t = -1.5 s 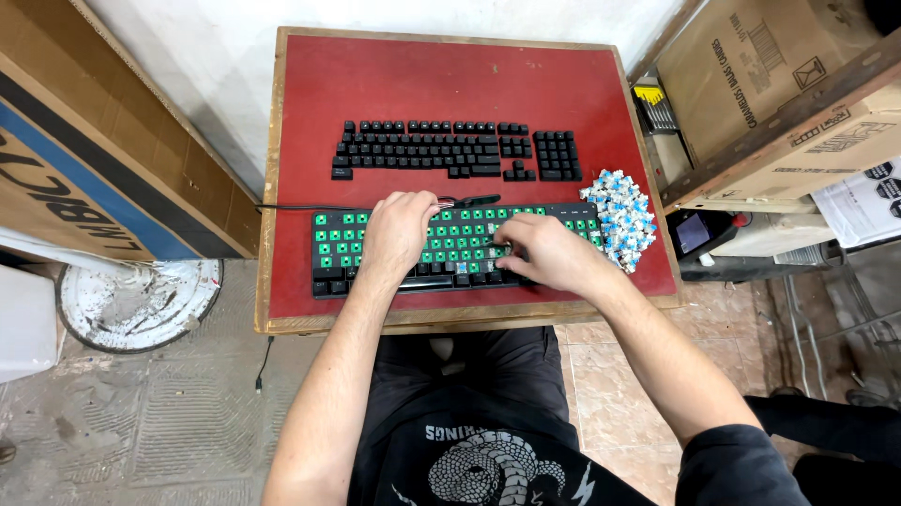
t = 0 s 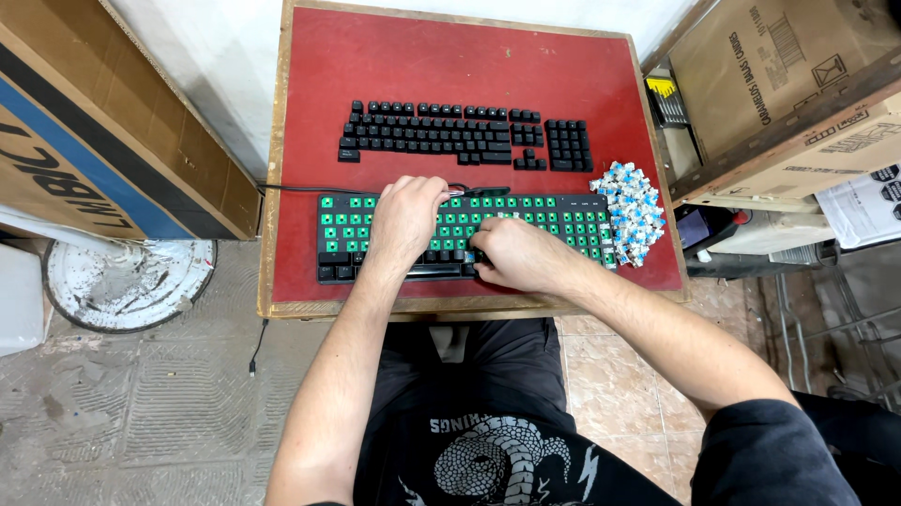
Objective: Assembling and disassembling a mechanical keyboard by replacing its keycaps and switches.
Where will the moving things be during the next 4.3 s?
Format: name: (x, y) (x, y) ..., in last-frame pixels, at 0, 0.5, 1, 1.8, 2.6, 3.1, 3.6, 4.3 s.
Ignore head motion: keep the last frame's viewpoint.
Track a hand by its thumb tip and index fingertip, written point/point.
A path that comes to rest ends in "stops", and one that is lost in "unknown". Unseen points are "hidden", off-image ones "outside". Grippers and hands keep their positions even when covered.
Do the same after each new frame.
black-handled wire keycap puller: (479, 191) (479, 191) (478, 191) (483, 192) (478, 174) (494, 180) (504, 190) (482, 226)
small metal switch puller: (476, 249) (485, 240) (631, 181) (674, 182) (588, 201) hidden hidden hidden
blue and white key switch: (469, 257) (479, 246) (620, 183) (655, 182) hidden hidden hidden hidden
left hand: (447, 194)/(443, 197) (447, 195)/(444, 197) (448, 196)/(443, 196) (447, 197)/(443, 197) (444, 193)/(442, 189) (456, 196)/(453, 192) (465, 205)/(463, 202) (460, 204)/(453, 206)
right hand: (480, 267)/(487, 255) (491, 255)/(488, 238) (615, 206)/(619, 188) (658, 190)/(662, 180) (585, 211)/(582, 194) (547, 229)/(545, 210) (505, 189)/(493, 187) (473, 228)/(479, 231)

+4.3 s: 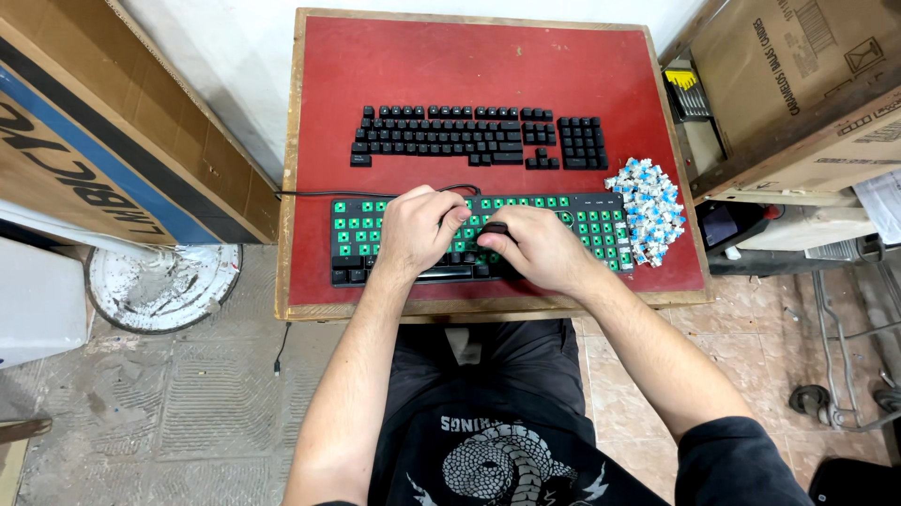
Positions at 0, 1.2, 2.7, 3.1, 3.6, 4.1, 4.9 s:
black-handled wire keycap puller: (491, 231) (487, 241) (482, 222) (477, 229) (473, 227) (473, 244) (474, 243)
left hand: (468, 210)/(463, 211) (466, 208)/(462, 210) (478, 242)/(468, 242) (471, 252)/(471, 246) (494, 226)/(499, 232) (471, 194)/(477, 228) (460, 177)/(472, 210)
right hand: (482, 234)/(488, 236) (477, 246)/(484, 246) (482, 230)/(481, 237) (480, 246)/(480, 241) (491, 240)/(487, 241) (481, 265)/(481, 256) (475, 269)/(475, 251)

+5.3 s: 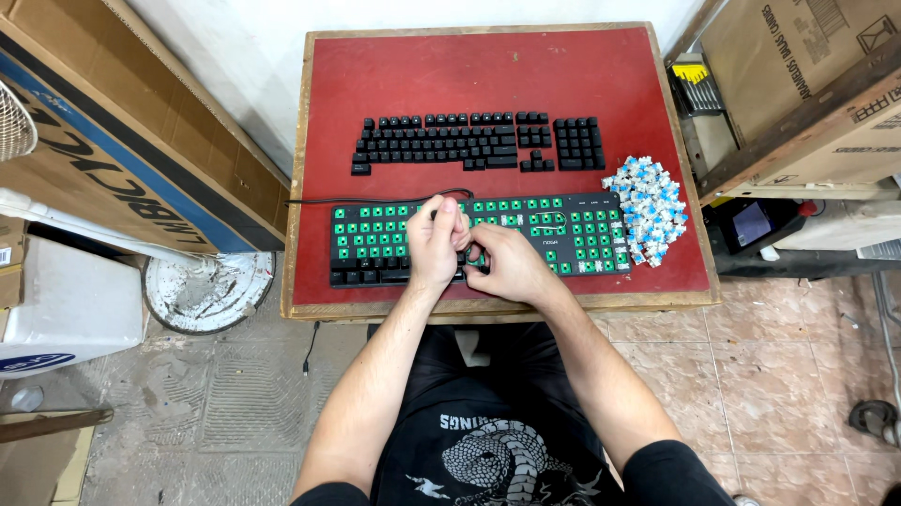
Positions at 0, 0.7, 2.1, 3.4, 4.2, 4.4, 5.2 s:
black-handled wire keycap puller: (460, 242) (458, 225) (436, 187) (465, 208) (455, 201) stops
blue and white key switch: hidden hidden (479, 230) (483, 226) (569, 236) (643, 205) hidden
black keycap: (462, 257) (465, 243) (475, 224) (475, 220) (466, 207) (468, 208) (472, 215)
left hand: (448, 195)/(459, 227) (441, 173)/(455, 205) (435, 185)/(453, 193) (481, 227)/(478, 215) (472, 219)/(469, 211) (472, 221)/(469, 212) (475, 227)/(473, 208)
right hand: (467, 269)/(465, 251) (469, 256)/(469, 237) (484, 228)/(479, 208) (481, 234)/(485, 217) (568, 238)/(566, 225) (640, 207)/(645, 193) (622, 202)/(617, 194)

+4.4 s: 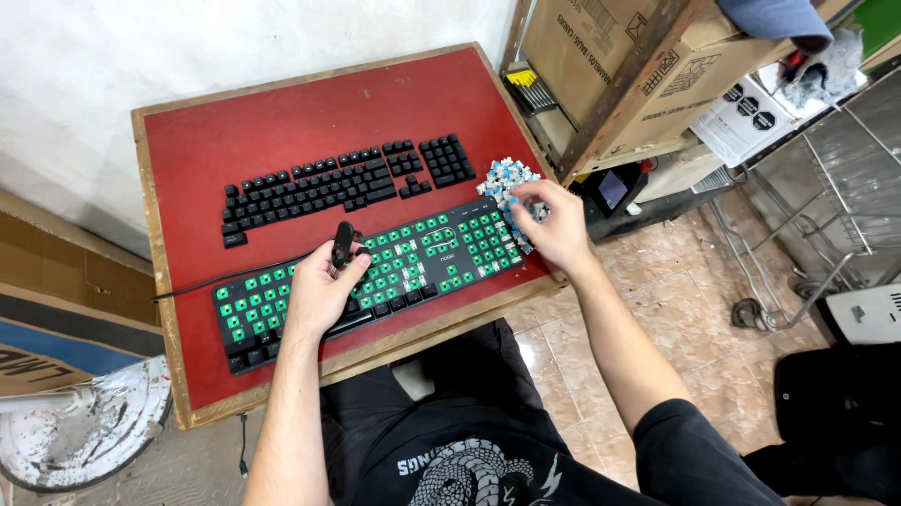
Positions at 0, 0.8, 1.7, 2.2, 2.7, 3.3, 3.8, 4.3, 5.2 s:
black-handled wire keycap puller: (342, 245) (343, 245) (334, 229) (338, 201) (340, 195) (341, 194) (352, 191) (353, 189) (345, 190)
black keycap: (358, 247) (363, 254) (351, 240) (330, 218) (332, 214) (334, 211) (344, 207) (346, 205) (338, 209)
left hand: (364, 259)/(359, 251) (369, 264)/(361, 247) (353, 248)/(344, 235) (338, 228)/(329, 220) (337, 222)/(332, 215) (340, 221)/(333, 213) (348, 218)/(341, 211) (350, 215)/(341, 210) (357, 206)/(343, 207)
right hand: (510, 205)/(509, 192) (494, 204)/(487, 199) (401, 250)/(397, 249) stops

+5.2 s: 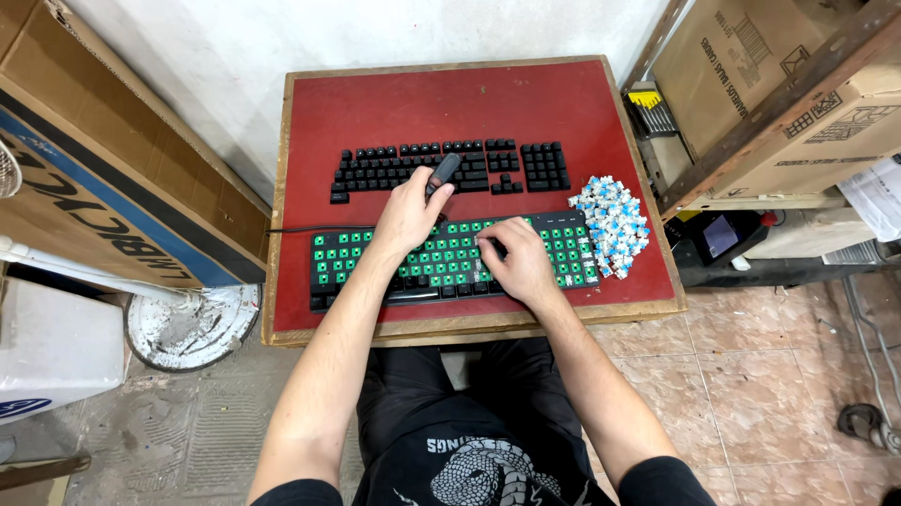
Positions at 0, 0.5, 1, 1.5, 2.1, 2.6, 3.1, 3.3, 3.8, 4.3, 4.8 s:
black-handled wire keycap puller: (443, 171) (407, 203) (420, 216) (432, 231) (419, 249) (412, 257) (414, 253) (428, 226) (458, 207) (468, 213) (484, 228)
black keycap: (424, 281) (424, 281) (424, 281) (424, 281) (424, 281) (424, 281) (424, 281) (425, 254) (433, 231) (422, 232) (409, 225)
left hand: (451, 189)/(438, 187) (415, 221)/(415, 227) (421, 231)/(419, 237) (430, 252)/(425, 247) (412, 227)/(423, 236) (410, 226)/(422, 234) (408, 225)/(421, 236) (408, 225)/(420, 234) (426, 246)/(418, 221) (417, 239)/(419, 228) (411, 230)/(410, 219)
right hand: (483, 239)/(478, 235) (508, 224)/(500, 206) (471, 228)/(468, 211) (420, 223)/(416, 224) (404, 251)/(410, 249) (397, 264)/(409, 259) (404, 255)/(411, 254) (412, 227)/(415, 226) (447, 199)/(446, 202) (458, 199)/(451, 205) (481, 209)/(471, 214)

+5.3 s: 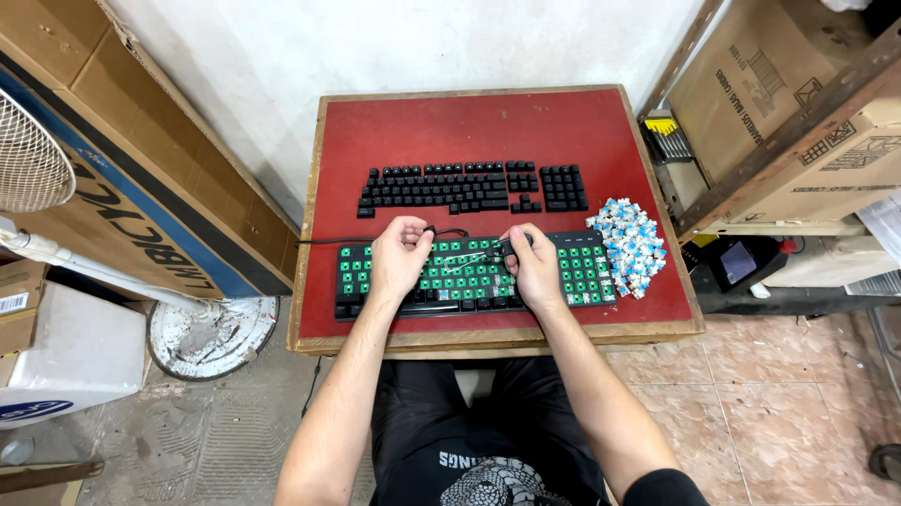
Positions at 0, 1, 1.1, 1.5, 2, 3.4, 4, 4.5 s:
black-handled wire keycap puller: (500, 252) (503, 252) (503, 251) (502, 251) (503, 250) (440, 264) (430, 274) (437, 272)
black keycap: (428, 231) (442, 211) (442, 211) (441, 211) (441, 210) hidden hidden hidden
left hand: (429, 236)/(425, 228) (436, 221)/(438, 214) (437, 220)/(439, 214) (439, 218)/(440, 212) (438, 217)/(440, 211) (429, 230)/(427, 238) stops
right hand: (517, 228)/(502, 237) (511, 231)/(498, 241) (511, 231)/(498, 241) (510, 231)/(497, 241) (509, 232)/(496, 242) (428, 268)/(422, 260) (419, 280)/(415, 274) (427, 274)/(423, 271)

